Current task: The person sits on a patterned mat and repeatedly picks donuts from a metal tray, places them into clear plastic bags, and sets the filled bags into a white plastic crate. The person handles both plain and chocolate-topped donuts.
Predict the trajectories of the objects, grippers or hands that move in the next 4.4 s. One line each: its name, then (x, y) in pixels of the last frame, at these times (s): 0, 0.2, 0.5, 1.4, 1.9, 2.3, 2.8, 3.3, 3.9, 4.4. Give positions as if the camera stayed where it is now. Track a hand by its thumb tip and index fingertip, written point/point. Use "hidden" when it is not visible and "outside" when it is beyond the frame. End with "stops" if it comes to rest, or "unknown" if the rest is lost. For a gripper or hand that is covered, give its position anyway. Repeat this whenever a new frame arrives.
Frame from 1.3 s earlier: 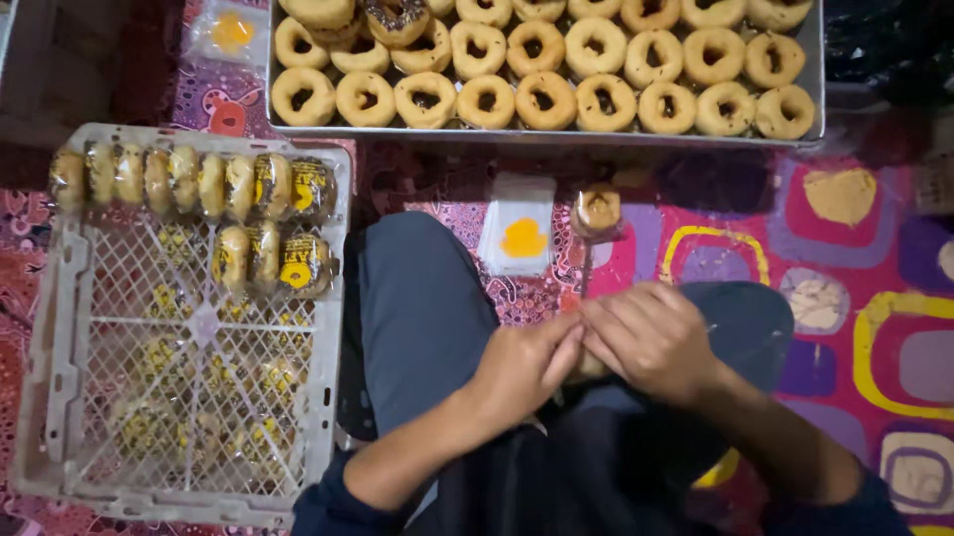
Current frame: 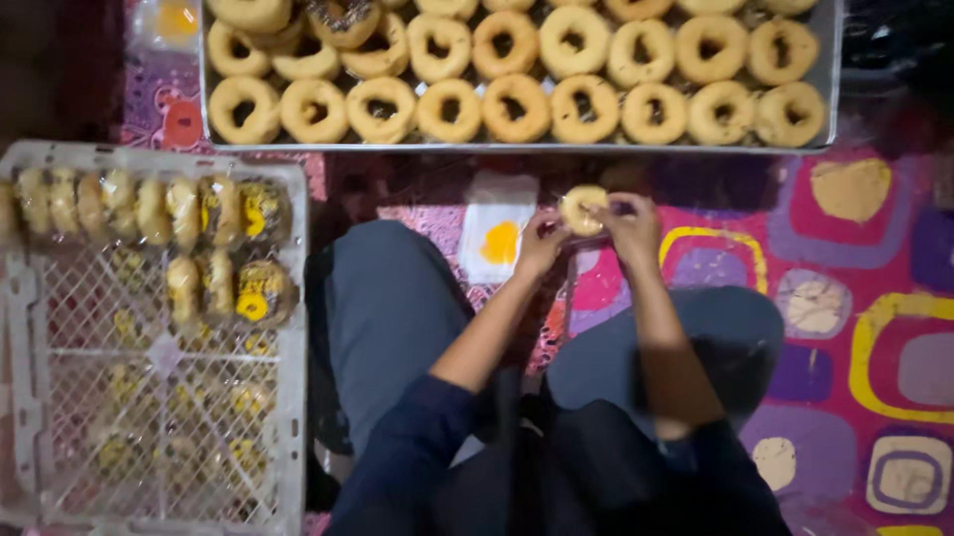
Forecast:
bagged pale donut: (584, 208) (575, 208) (403, 299) (159, 272) stops
pair of bagged golden donuts: hidden hidden (361, 277) (113, 277) stops
chocolate sprinkle donut: (343, 16) (343, 16) (343, 16) (343, 16) (343, 16) (343, 16) outside (472, 233) (553, 350) hidden
clear plastic bag with yellow label: hidden hidden hidden hidden (507, 240) (511, 248) (330, 174) (448, 208) (554, 318) hidden
left hand: (565, 231)/(564, 221) (580, 226)/(574, 217) (396, 334)/(310, 276) (467, 234)/(436, 194) (496, 254)/(473, 201) (488, 229)/(441, 192) (291, 175)/(321, 152) (440, 201)/(458, 185) (545, 300)/(561, 290) (546, 421)/(576, 402)
right hand: (592, 213)/(604, 202) (588, 210)/(588, 193) (527, 291)/(511, 251) (513, 244)/(555, 200) (512, 211)/(513, 199) (503, 236)/(496, 226) (350, 52)/outside (474, 247)/(518, 153) (591, 314)/(588, 291) (575, 407)/(561, 368)

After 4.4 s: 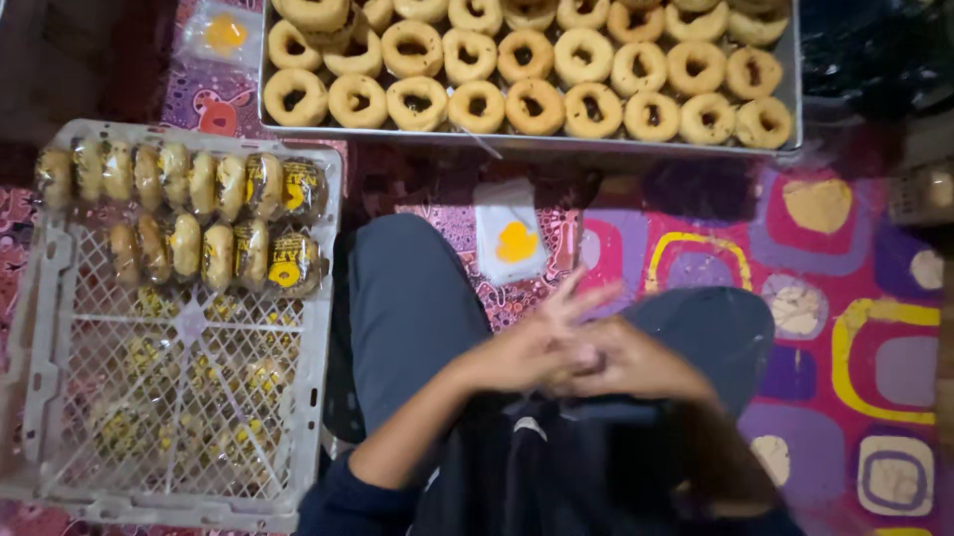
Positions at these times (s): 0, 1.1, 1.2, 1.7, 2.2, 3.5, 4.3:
chocolate-topped donut with pale base: (316, 9) (316, 9) (316, 9) (316, 9) (432, 143) (573, 307) (511, 336)
clear plastic bag with yellow label: hidden (513, 246) (514, 253) (411, 191) (361, 178) (571, 281) (511, 324)
left hand: (575, 355)/(600, 342) (500, 265)/(476, 208) (499, 264)/(477, 209) (376, 186)/(396, 178) (325, 176)/(356, 160) (552, 258)/(567, 250) (478, 286)/(490, 287)
right hand: (586, 375)/(572, 339) (531, 219)/(534, 217) (496, 223)/(497, 222) (453, 222)/(441, 194) (444, 130)/(437, 112) (618, 265)/(610, 246) (534, 290)/(519, 283)

